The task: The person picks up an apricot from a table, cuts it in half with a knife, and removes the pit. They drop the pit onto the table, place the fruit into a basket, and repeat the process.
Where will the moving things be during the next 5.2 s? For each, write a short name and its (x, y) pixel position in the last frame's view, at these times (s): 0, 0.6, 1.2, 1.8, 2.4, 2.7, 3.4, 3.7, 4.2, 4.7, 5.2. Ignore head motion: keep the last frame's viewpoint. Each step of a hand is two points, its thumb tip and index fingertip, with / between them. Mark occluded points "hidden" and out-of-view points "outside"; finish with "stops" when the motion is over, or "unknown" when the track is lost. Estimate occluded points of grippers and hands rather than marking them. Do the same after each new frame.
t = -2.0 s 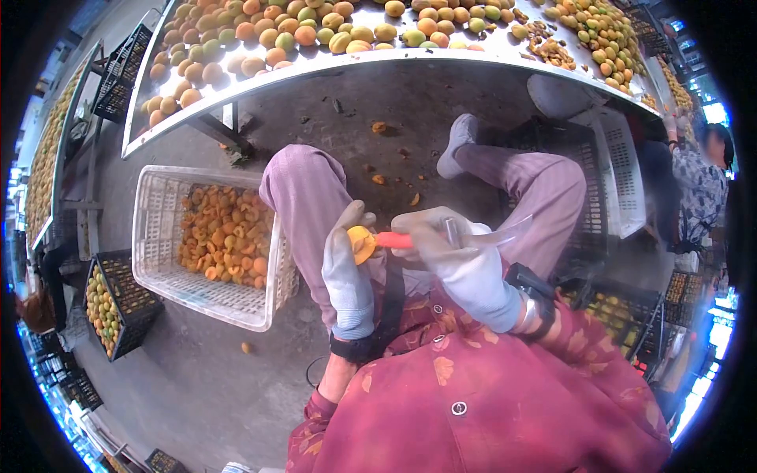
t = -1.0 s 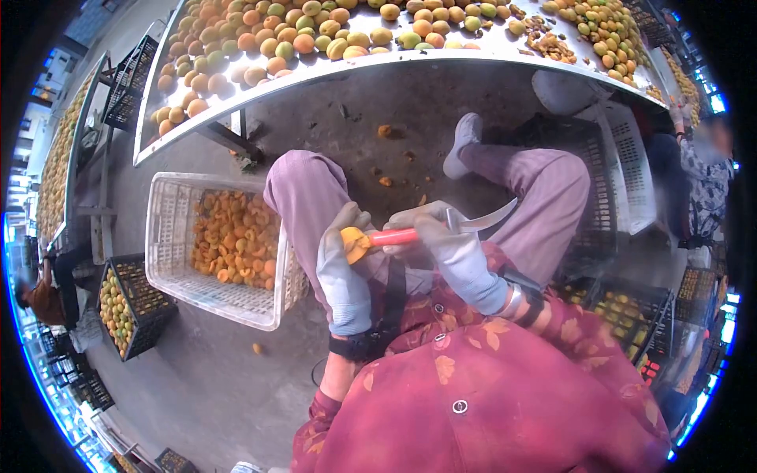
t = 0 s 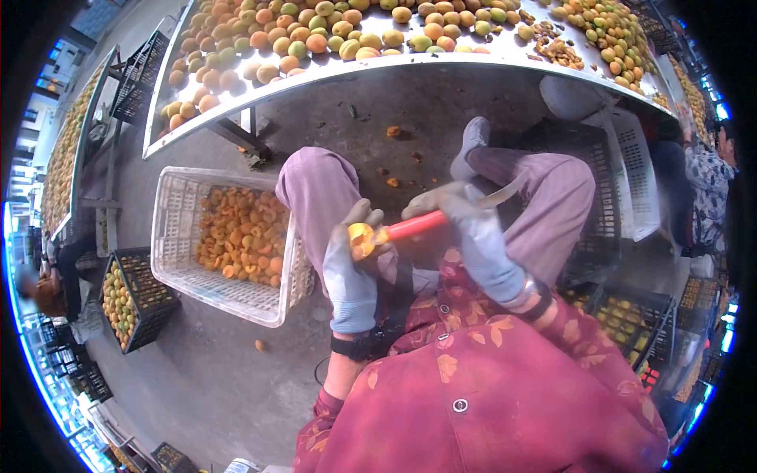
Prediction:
red-handled curved knife: (455, 213) (390, 235) (589, 30) (544, 149) (523, 174) (517, 180) (504, 202) (495, 218) (498, 208) (478, 225) (455, 202)
orange apricot half: (362, 240) (372, 216) hidden hidden hidden hidden hidden hidden hidden hidden hidden
orange apricot: (367, 54) (367, 54) (367, 54) (367, 54) (378, 39) (375, 43) (366, 33) (367, 86) (402, 184) (397, 207) (420, 231)
left hand: (336, 227)/(363, 207) (353, 207)/(377, 191) (213, 233)/(203, 234) (322, 48)/(325, 39) (383, 46)/(372, 45) (381, 48)/(368, 45) (368, 20)/(373, 27) (357, 49)/(388, 54) (421, 188)/(418, 142) (425, 216)/(407, 166) (442, 237)/(429, 200)
right hand: (437, 199)/(424, 206) (375, 239)/(375, 227) (572, 11)/(578, 2) (533, 128)/(506, 136) (509, 152)/(486, 163) (504, 162)/(482, 169) (490, 188)/(472, 185) (486, 198)/(463, 195) (486, 210)/(462, 203) (465, 233)/(448, 220) (447, 216)/(436, 171)

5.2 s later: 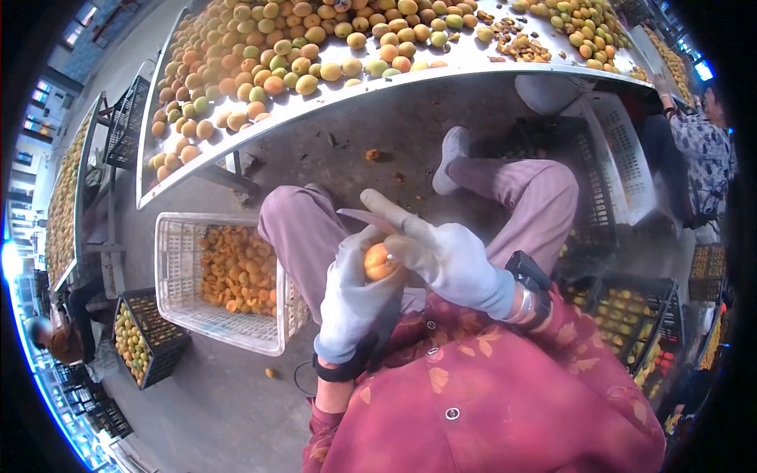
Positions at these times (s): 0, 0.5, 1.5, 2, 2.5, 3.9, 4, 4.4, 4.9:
red-handled curved knife: (400, 234) (400, 247) (428, 274) (426, 275) (412, 272) (408, 269) (406, 269) (446, 244) (409, 245)
orange apricot: (380, 261) (384, 267) (362, 262) (370, 270) (367, 264) (365, 248) (363, 251) (351, 254) (384, 263)
left hand: (399, 266)/(381, 234) (404, 274)/(386, 249) (380, 268)/(363, 227) (387, 278)/(372, 232) (367, 267)/(384, 234) (360, 255)/(370, 227) (358, 253)/(373, 227) (366, 257)/(356, 226) (404, 269)/(377, 226)
right hand: (391, 251)/(381, 206) (388, 259)/(376, 214) (415, 278)/(421, 270) (431, 280)/(435, 279) (405, 280)/(411, 274) (393, 276)/(404, 267) (396, 275)/(404, 265) (419, 258)/(414, 252) (379, 263)/(381, 252)

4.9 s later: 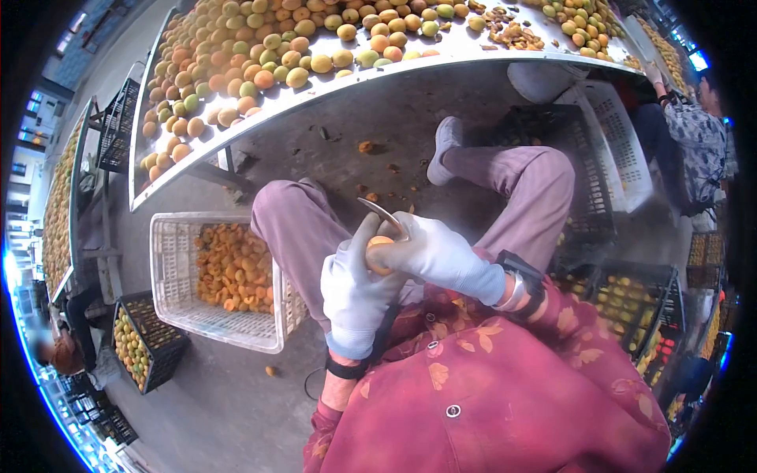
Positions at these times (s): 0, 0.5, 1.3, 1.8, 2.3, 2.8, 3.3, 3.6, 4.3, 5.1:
red-handled curved knife: (406, 234) (404, 241) (427, 220) (357, 153) (375, 205) (395, 239) (394, 278) (396, 261) (405, 228) (417, 205)
orange apricot: (381, 254) (371, 263) (325, 262) (325, 268) (337, 264) (330, 270) (337, 268) (341, 274) (354, 280) (345, 279)
pitless apricot half: hidden hidden (404, 215) (183, 268) hidden hidden hidden hidden hidden hidden
left hand: (401, 259)/(373, 216) (393, 268)/(367, 221) (321, 277)/(334, 221) (302, 273)/(348, 236) (318, 264)/(346, 228) (298, 252)/(352, 243) (304, 250)/(355, 242) (312, 252)/(355, 262) (332, 252)/(367, 267) (326, 251)/(377, 266)
right hand: (376, 254)/(378, 242) (377, 250)/(368, 240) (412, 191)/(385, 199) (299, 134)/(283, 126) (358, 182)/(320, 167) (367, 245)/(362, 243) (367, 280)/(354, 255) (369, 270)/(353, 255) (373, 253)/(366, 245) (414, 187)/(396, 214)

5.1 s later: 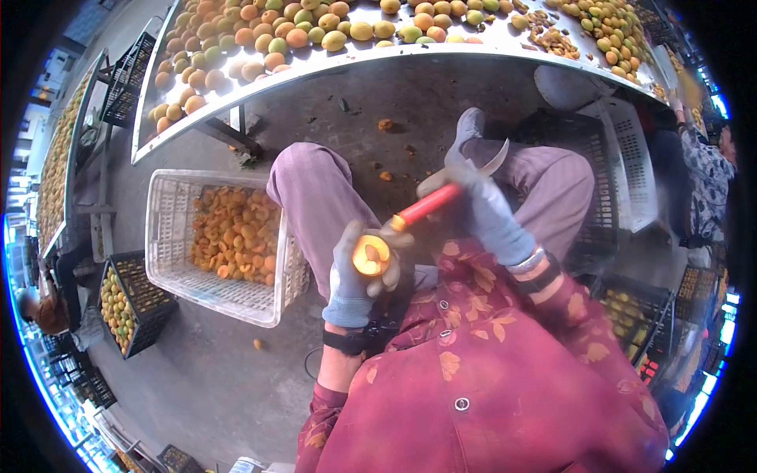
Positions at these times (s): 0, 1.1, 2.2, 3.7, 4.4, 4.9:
red-handled curved knife: (459, 187) (410, 205) (588, 107) (557, 154) (499, 200) (467, 218)
orange apricot: (370, 255) (385, 202) hidden hidden hidden hidden
yellow apricot: (252, 71) (252, 71) (252, 71) (249, 46) (330, 144) (355, 202)
left hand: (354, 223)/(406, 246) (398, 186)/(385, 167) (201, 176)/(201, 169) (251, 51)/(247, 36) (284, 145)/(335, 108) (311, 191)/(366, 164)
right hand: (459, 168)/(434, 193) (388, 208)/(376, 212) (586, 74)/(559, 69) (555, 138)/(516, 139) (482, 200)/(464, 177) (453, 231)/(431, 212)

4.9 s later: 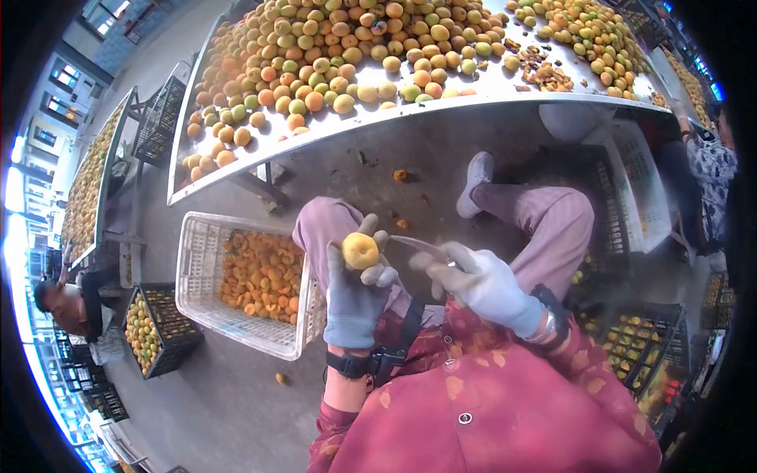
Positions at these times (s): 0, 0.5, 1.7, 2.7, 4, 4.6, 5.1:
red-handled curved knife: (450, 261) (403, 247) (391, 253) (429, 266) (421, 292) (422, 286) (421, 285)
yellow apricot: (360, 251) (380, 267) (377, 269) (371, 271) (375, 278) (383, 270) (380, 266)
left hand: (324, 242)/(368, 220) (351, 258)/(387, 247) (352, 255)/(385, 257) (341, 259)/(386, 246) (368, 285)/(385, 255) (396, 278)/(383, 248) (375, 264)/(385, 243)
right hand: (435, 273)/(420, 258) (391, 258)/(386, 222) (377, 261)/(377, 226) (417, 267)/(408, 269) (409, 296)/(417, 293) (410, 291)/(417, 284) (412, 287)/(420, 283)

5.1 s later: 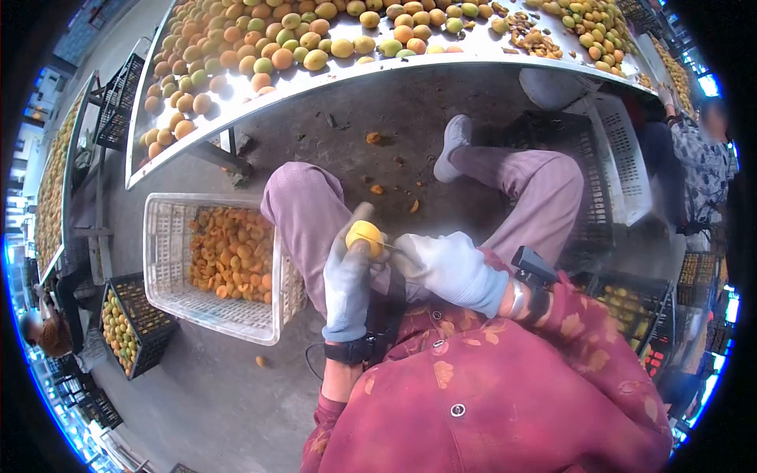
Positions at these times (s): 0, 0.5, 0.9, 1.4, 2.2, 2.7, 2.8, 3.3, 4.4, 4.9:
red-handled curved knife: (412, 259) (413, 257) (403, 266) (415, 253) (411, 255) (449, 201) (418, 150) (408, 162) (415, 266) (432, 260)
yellow apricot: (364, 239) (373, 235) (367, 242) (381, 245) (379, 255) (357, 256) (357, 257) (362, 251) (356, 259) (355, 259)
pitless apricot half: hidden hidden hidden hidden hidden (437, 153) (393, 107) hidden hidden hidden
left hand: (360, 238)/(368, 212) (367, 232)/(380, 218) (351, 227)/(387, 225) (389, 244)/(384, 238) (390, 252)/(379, 245) (358, 260)/(370, 226) (349, 256)/(368, 224) (334, 241)/(363, 220) (322, 239)/(368, 230) (322, 237)/(368, 230)
right hand: (402, 262)/(411, 256) (402, 258)/(412, 252) (392, 267)/(399, 254) (398, 259)/(379, 210) (383, 269)/(368, 238) (424, 179)/(408, 147) (376, 159)/(366, 124) (377, 113)/(338, 116) (392, 274)/(378, 251) (400, 264)/(384, 244)

